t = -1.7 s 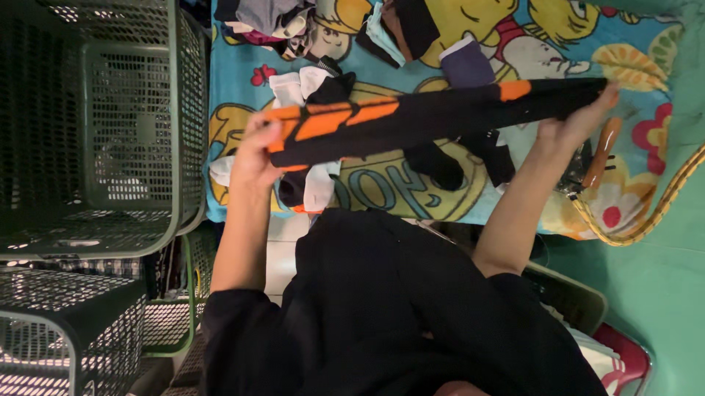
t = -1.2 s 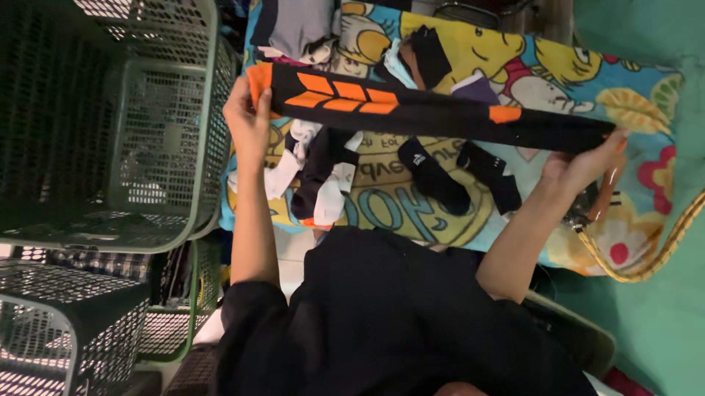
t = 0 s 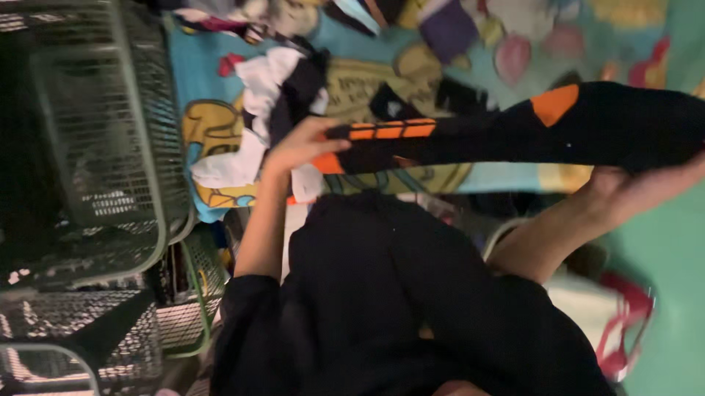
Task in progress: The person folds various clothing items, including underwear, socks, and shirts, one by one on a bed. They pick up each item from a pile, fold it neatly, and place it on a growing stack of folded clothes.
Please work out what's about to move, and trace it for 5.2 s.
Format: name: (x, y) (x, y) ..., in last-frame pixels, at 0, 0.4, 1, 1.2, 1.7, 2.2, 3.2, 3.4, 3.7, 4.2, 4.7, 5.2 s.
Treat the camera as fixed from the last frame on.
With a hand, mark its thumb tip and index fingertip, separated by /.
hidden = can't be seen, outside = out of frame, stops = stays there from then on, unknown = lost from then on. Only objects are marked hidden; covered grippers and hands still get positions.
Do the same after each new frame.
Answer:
long black and orange sock: (485, 137) (431, 143) (420, 134) (410, 136) (393, 154) stops
long black and orange sock: (300, 93) (300, 93) (300, 93) (300, 93) (300, 93) (264, 124) (248, 126) (274, 137) (252, 124) (234, 100) (245, 97) (267, 93)
black sock with white lettering: (394, 107) (394, 107) (389, 86) (378, 81) (358, 100) stops
white sock: (306, 181) (306, 181) (306, 181) (306, 181) (306, 181) (280, 138) (262, 167) (257, 176) (247, 192) stops
dark short sock with white logo: (272, 175) (272, 175) (272, 175) (272, 175) (272, 175) (278, 163) (208, 118) stops
left hand: (348, 149)/(351, 134) (355, 144)/(344, 124) (350, 130)/(340, 120) (345, 133)/(340, 118) (266, 199)/(249, 194) (285, 192)/(262, 186) (209, 160)/(202, 149) (234, 166)/(220, 158) (200, 145)/(183, 138) (178, 111)/(163, 110) (210, 121)/(199, 121) (257, 123)/(250, 119)
right hand: outside/(676, 116) (505, 166)/(528, 162) (385, 82)/(394, 71) (377, 74)/(386, 49) (295, 191)/(293, 181) (261, 141)/(254, 133) (227, 173)/(229, 162) (241, 148)/(239, 147) (228, 165)/(225, 152) (221, 146)/(224, 136) (231, 116)/(235, 108) (249, 86)/(249, 84)

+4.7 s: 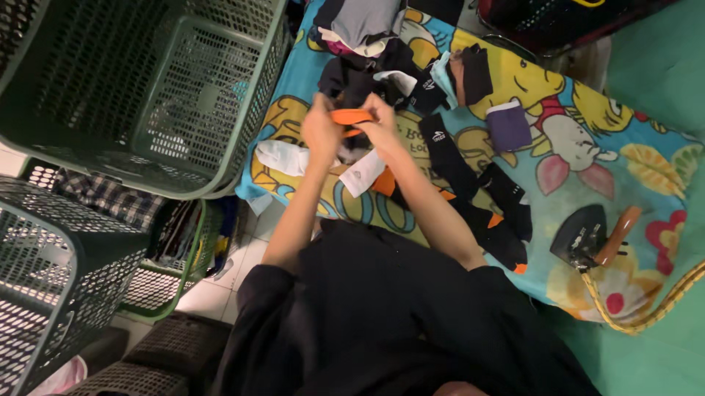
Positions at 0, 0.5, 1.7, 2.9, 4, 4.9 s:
long black and orange sock: (351, 117) (368, 123) (353, 133) (386, 139) (523, 200) (474, 219)
left hand: (336, 115)/(329, 111) (369, 135)/(365, 130) (351, 123)/(345, 116) (384, 150)/(386, 128) (440, 164)/(445, 151) (426, 146)/(424, 138)
right hand: (354, 120)/(361, 115) (377, 106)/(379, 104) (356, 127)/(362, 116) (399, 111)/(411, 120) outside (591, 268)/(606, 268)

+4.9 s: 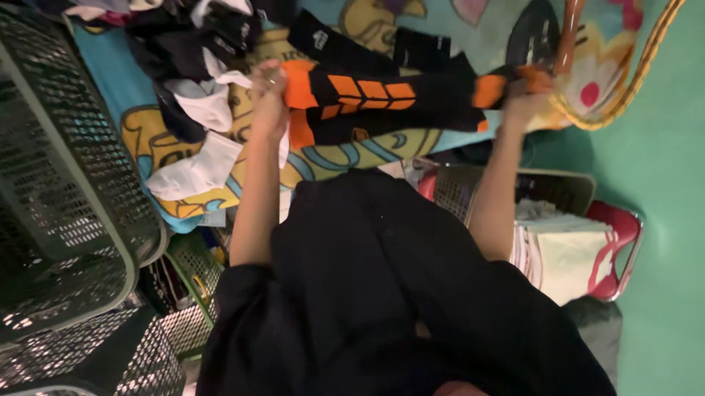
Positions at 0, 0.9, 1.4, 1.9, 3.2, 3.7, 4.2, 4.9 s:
long black and orange sock: (397, 123) (397, 123) hidden hidden (405, 111) (334, 137) (318, 140) outside
long black and orange sock: (402, 92) (418, 104) (390, 101) (393, 101) (392, 110) (332, 133) (316, 138) outside
left hand: (283, 73)/(275, 65) (300, 92)/(298, 114) (304, 119)/(290, 110) (329, 126)/(323, 106) (437, 126)/(411, 104) (310, 136)/(314, 137) (297, 141)/(295, 147) (291, 136)/(296, 134)
right hand: (524, 77)/(540, 66) (503, 89)/(506, 96) (452, 80)/(461, 82) (465, 118)/(488, 119) (434, 116)/(447, 118) (309, 173)/(297, 157) (340, 136)/(351, 114) outside

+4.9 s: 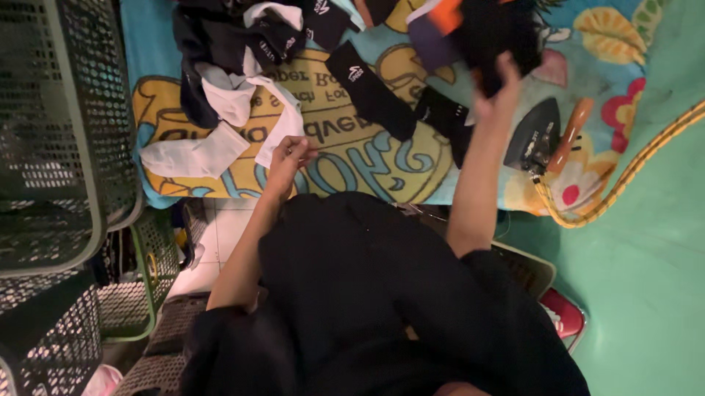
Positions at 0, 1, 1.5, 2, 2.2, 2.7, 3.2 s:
long black and orange sock: (493, 33) (219, 8) stops
long black and orange sock: (493, 33) (219, 8) stops
dark short sock with white logo: (196, 99) (163, 71) (165, 82) (76, 106) (45, 91) (24, 106) outside
left hand: (303, 143)/(308, 143) (171, 64)/(148, 56) (150, 71)/(146, 82) (31, 135)/(59, 113) (41, 104)/(30, 90) outside outside
right hand: (504, 57)/(503, 54) (257, 158)/(246, 139) (177, 109)/(193, 42) (107, 83)/(91, 56) (51, 97)/(27, 55) (42, 100)/(52, 82) (46, 125)/(40, 73)

